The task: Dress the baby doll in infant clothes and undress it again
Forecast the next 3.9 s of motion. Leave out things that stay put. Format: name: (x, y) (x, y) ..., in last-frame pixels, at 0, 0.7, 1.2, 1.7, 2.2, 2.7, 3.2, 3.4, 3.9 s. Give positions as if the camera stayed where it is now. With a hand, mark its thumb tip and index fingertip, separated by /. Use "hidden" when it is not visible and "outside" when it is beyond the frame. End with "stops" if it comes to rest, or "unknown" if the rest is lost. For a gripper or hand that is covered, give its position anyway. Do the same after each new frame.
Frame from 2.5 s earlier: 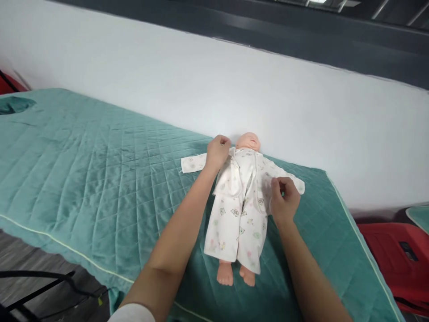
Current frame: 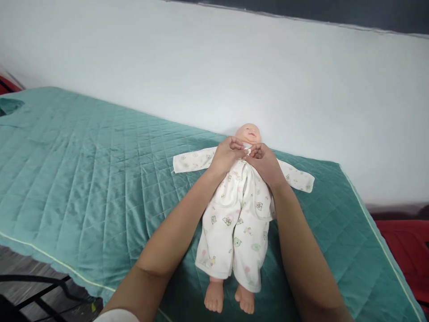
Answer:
left hand: (250, 152)/(244, 147) (243, 155)/(250, 153) (241, 150)/(248, 149) (247, 167)/(247, 166) (252, 164)/(250, 167) (251, 166)/(248, 166) (251, 167)/(249, 165) (248, 167)/(249, 162) (244, 170)/(246, 163)
right hand: (245, 157)/(250, 152) (255, 157)/(249, 157) (257, 160)/(248, 155) (249, 177)/(254, 170) (256, 165)/(255, 165) (252, 171)/(252, 165) (247, 174)/(250, 164) (247, 175)/(249, 163) (248, 181)/(251, 174)

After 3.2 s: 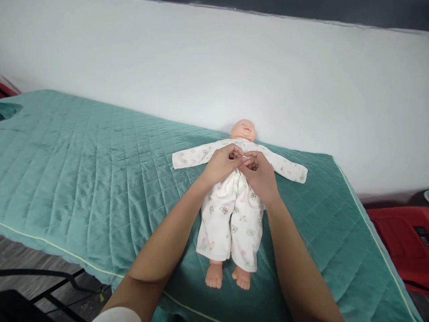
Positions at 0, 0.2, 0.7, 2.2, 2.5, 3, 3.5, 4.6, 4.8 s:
left hand: (244, 159)/(243, 158) (242, 160)/(243, 155) (238, 163)/(240, 156) (242, 177)/(240, 178) (243, 178)/(238, 176) (238, 177)/(239, 173) (235, 180)/(236, 170) (231, 169)/(243, 156) (231, 168)/(242, 156)
right hand: (241, 166)/(244, 157) (241, 167)/(243, 156) (243, 173)/(245, 167) (243, 179)/(244, 178) (244, 178)/(241, 176) (240, 176)/(237, 176) (240, 177)/(236, 177) (248, 170)/(243, 160) (246, 170)/(243, 160)

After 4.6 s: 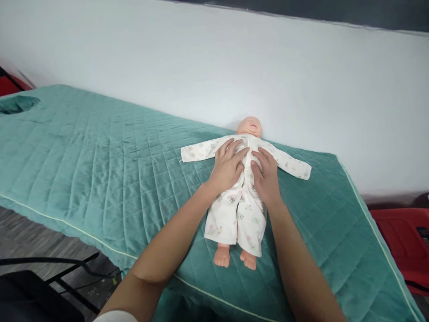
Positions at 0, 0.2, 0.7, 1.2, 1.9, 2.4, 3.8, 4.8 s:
left hand: (238, 162)/(250, 150) (238, 161)/(249, 150) (239, 160)/(245, 153) (220, 158)/(227, 156) (211, 186)/(215, 183) (211, 199)/(212, 199) (183, 157)/(190, 147) (198, 152)/(194, 143)
right hand: (255, 163)/(250, 154) (253, 163)/(250, 154) (256, 163)/(253, 155) (265, 163)/(262, 157) (233, 193)/(227, 186) (243, 190)/(235, 193) (247, 192)/(239, 196) (247, 194)/(239, 196)

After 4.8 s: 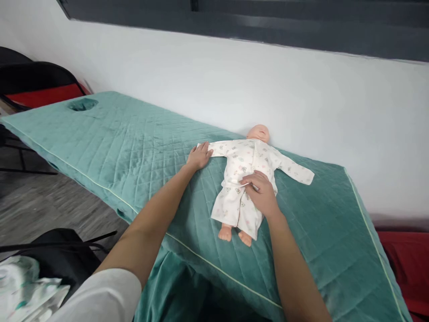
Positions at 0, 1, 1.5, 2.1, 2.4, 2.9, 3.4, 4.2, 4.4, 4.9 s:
left hand: (211, 151)/(208, 143) (216, 173)/(218, 162) (226, 187)/(230, 176) (234, 177)/(232, 177) (235, 178)/(233, 177) (219, 186)/(220, 187) (223, 187)/(227, 185) (241, 194)/(248, 186) (246, 192)/(252, 191) (247, 181)/(247, 177)
right hand: (248, 186)/(241, 186) (275, 191)/(275, 175) (263, 188)/(269, 178) (269, 189)/(271, 188) (268, 193)/(271, 191) (273, 196)/(276, 192) (275, 198)/(272, 182) (275, 197)/(270, 191) (270, 195)/(265, 191) (263, 198)/(257, 194)

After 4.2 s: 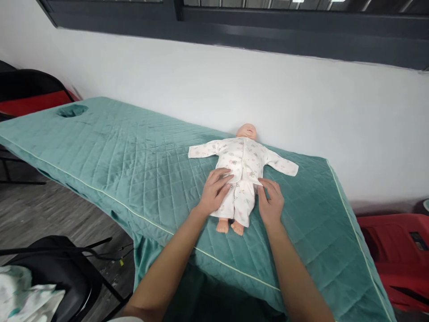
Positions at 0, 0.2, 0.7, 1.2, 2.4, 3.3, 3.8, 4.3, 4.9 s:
left hand: (229, 186)/(236, 178) (234, 184)/(240, 183) (236, 174)/(236, 170) (234, 171)/(239, 171) (187, 149)/(190, 142) (187, 153)/(193, 145) (188, 145)/(190, 143) unknown
right hand: (261, 187)/(256, 182) (256, 186)/(252, 182) (251, 189)/(245, 185) (263, 193)/(261, 193) (293, 168)/(298, 164) (298, 171)/(298, 162) (281, 166)/(285, 159) (282, 166)/(288, 160) (281, 187)/(292, 179)

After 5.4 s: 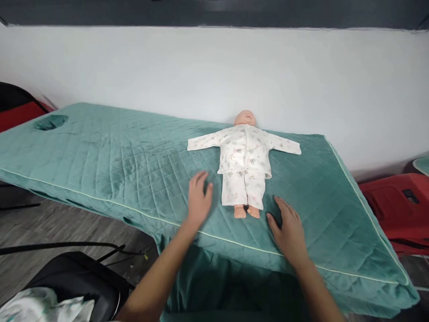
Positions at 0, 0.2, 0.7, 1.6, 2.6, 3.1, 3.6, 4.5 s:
left hand: (209, 183)/(209, 172) (226, 216)/(227, 202) (229, 204)/(229, 207) (222, 213)/(223, 214) (247, 201)/(248, 197) (245, 209)/(246, 210) (244, 211)/(245, 210) (246, 215)/(250, 212)
right hand: (269, 214)/(273, 198) (263, 218)/(265, 202) (246, 205)/(242, 195) (245, 216)/(238, 206) (255, 209)/(257, 199) (262, 217)/(263, 203) (261, 220)/(258, 211) (254, 217)/(256, 205)

